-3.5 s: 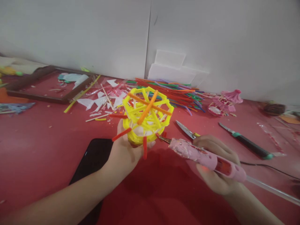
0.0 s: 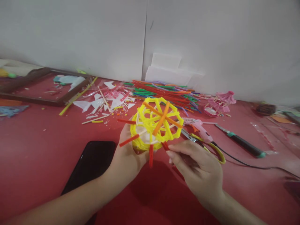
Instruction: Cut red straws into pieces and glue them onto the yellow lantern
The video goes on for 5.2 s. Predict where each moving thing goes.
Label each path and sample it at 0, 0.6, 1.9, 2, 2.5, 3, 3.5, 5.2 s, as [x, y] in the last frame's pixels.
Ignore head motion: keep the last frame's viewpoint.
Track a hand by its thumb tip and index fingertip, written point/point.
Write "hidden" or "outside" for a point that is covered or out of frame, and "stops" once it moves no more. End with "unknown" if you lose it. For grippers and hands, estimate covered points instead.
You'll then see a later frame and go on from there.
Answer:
red straw piece: [165, 146] [166, 146] [165, 145] [165, 145] [165, 145] [167, 149] [166, 147] [171, 157]
right hand: [171, 152]/[168, 151] [171, 152]/[167, 150] [170, 155]/[166, 150] [170, 155]/[166, 151] [170, 155]/[164, 151] [167, 158]/[166, 141] [173, 157]/[163, 146] [173, 153]/[172, 161]

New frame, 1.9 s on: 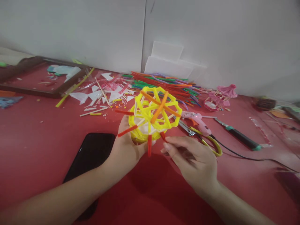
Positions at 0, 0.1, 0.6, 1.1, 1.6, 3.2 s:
yellow straw lantern: [153, 114] [153, 115] [153, 114] [154, 114] [154, 113] [160, 118]
red straw piece: [164, 137] [164, 138] [163, 138] [166, 141] [164, 139] [170, 149]
right hand: [168, 147]/[164, 142] [168, 147]/[164, 143] [169, 147]/[162, 143] [166, 149]/[165, 133] [171, 149]/[162, 138] [172, 144]/[170, 152]

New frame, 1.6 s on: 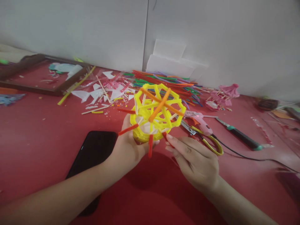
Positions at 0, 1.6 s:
yellow straw lantern: [156, 112] [161, 117]
red straw piece: [166, 137] [171, 147]
left hand: [151, 126]/[143, 112] [159, 133]/[147, 109]
right hand: [173, 147]/[164, 136] [173, 143]/[171, 151]

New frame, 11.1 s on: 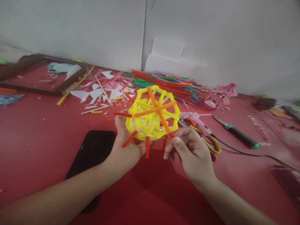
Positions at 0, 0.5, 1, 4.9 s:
right hand: [173, 136]/[176, 139] [170, 141]/[175, 139] [168, 141]/[174, 141] [169, 140]/[165, 158]

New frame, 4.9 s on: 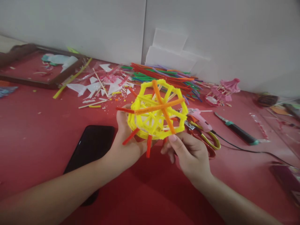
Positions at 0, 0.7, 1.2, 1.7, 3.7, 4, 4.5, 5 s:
pink hot glue gun: [199, 118] [199, 118] [199, 118] [199, 118] hidden hidden [205, 144] [204, 143]
right hand: [169, 136]/[165, 154] [168, 134]/[168, 154] [169, 137]/[168, 153] [181, 128]/[178, 129] unknown

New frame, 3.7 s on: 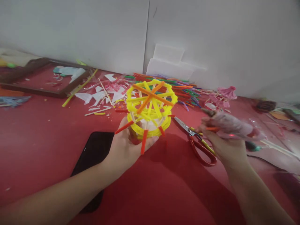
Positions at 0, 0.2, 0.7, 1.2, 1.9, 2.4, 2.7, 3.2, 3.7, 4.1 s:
yellow straw lantern: [150, 109] [147, 107] [149, 109] [151, 109] [148, 108] [145, 106] [142, 105] [151, 113] [140, 107] [140, 106]
pink hot glue gun: hidden hidden [204, 150] [204, 149] [205, 149] [205, 150] [201, 148] [224, 134] [195, 121] [197, 123]
red straw piece: [124, 128] [121, 126] [123, 127] [125, 128] [123, 126] [121, 125] [119, 124] [124, 122] [118, 116] [119, 118]
red straw piece: [144, 142] [142, 138] [145, 141] [145, 141] [144, 138] [142, 137] [139, 135] [135, 142] [131, 125] [134, 128]
left hand: [158, 136]/[147, 128] [155, 133]/[140, 126] [157, 134]/[142, 123] [157, 136]/[143, 124] [152, 134]/[139, 124] [153, 132]/[141, 122] [154, 131]/[144, 121] [150, 138]/[148, 125] [151, 126]/[147, 117] [153, 127]/[149, 117]

